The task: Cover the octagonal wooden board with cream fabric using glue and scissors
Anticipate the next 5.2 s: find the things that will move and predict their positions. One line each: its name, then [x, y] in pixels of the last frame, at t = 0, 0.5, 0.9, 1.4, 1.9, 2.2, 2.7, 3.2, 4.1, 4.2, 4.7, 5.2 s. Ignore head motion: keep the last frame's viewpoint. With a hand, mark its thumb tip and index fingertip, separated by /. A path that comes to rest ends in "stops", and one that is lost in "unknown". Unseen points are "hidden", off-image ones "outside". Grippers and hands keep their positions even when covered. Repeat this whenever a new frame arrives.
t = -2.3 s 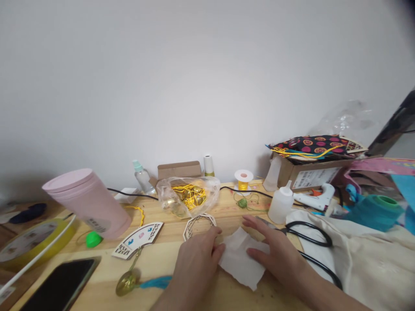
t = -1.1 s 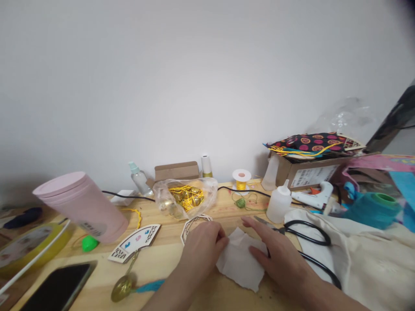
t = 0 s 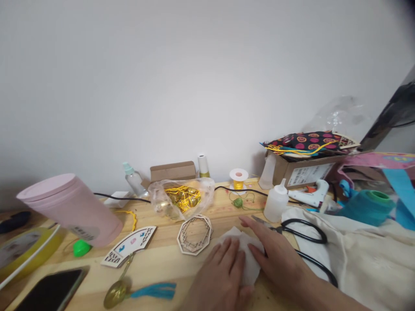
small piece of cream fabric: [243, 250] [247, 253] [244, 251] [249, 255] [246, 254] [237, 259] [241, 258] [235, 255] [243, 252] [244, 256] [239, 257] [237, 258]
left hand: [251, 287]/[244, 252] [245, 280]/[246, 245] [248, 300]/[252, 255] outside/[250, 258] outside/[249, 260] [247, 295]/[243, 248] [237, 278]/[235, 247] [230, 292]/[218, 243] [247, 280]/[246, 251] [252, 286]/[243, 242] [248, 300]/[231, 246] [221, 269]/[234, 244]
right hand: [257, 244]/[239, 219] [262, 242]/[243, 216] [260, 239]/[245, 220] [237, 227]/[239, 230] [232, 219]/[233, 225] [237, 253]/[227, 227] [250, 289]/[234, 239] [250, 288]/[236, 240] [262, 306]/[242, 251] [259, 301]/[242, 248] [262, 276]/[243, 248] [243, 264]/[224, 238]

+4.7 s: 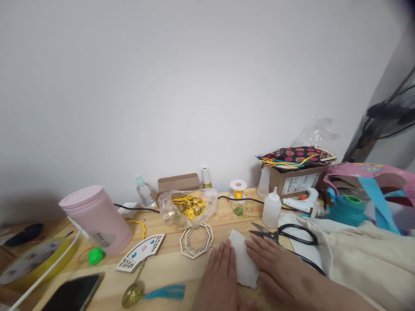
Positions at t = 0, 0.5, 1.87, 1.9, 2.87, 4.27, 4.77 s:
left hand: [251, 299]/[234, 250] [225, 273]/[237, 249] [225, 272]/[234, 250] [225, 272]/[234, 250] [223, 274]/[228, 255] [238, 266]/[237, 249] [233, 269]/[234, 246]
right hand: [262, 273]/[245, 250] [245, 264]/[228, 242] [258, 285]/[239, 264] [256, 283]/[237, 269] [266, 277]/[242, 256] [245, 289]/[234, 247] [240, 282]/[233, 244]

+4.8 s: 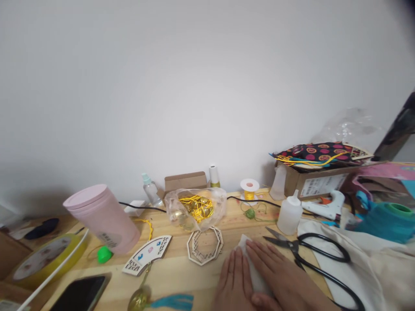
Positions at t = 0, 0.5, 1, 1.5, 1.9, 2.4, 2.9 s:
small piece of cream fabric: [252, 267] [254, 269] [251, 257] [257, 266] [255, 268] [248, 264] [250, 262]
left hand: [245, 280]/[246, 254] [242, 282]/[248, 262] [250, 286]/[249, 263] [255, 278]/[257, 258] [256, 274]/[252, 251] [241, 274]/[244, 252] [236, 272]/[242, 256]
right hand: [254, 297]/[245, 251] [265, 295]/[250, 258] [270, 288]/[251, 273] [262, 292]/[250, 254] [264, 282]/[250, 255] [255, 275]/[240, 251] [265, 266]/[251, 246]

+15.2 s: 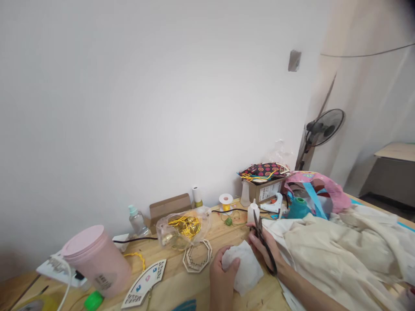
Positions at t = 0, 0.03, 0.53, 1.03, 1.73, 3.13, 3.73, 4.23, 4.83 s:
small piece of cream fabric: [243, 267] [244, 268] [244, 273] [235, 246] [235, 247] [234, 252] [232, 240] stops
black-handled scissors: [261, 236] [259, 236] [255, 251] [251, 227] hidden [259, 233] [259, 237] [260, 234] [259, 233]
right hand: [251, 236]/[247, 225] [251, 236]/[247, 226] [246, 253]/[243, 236] [244, 234]/[241, 221] unknown

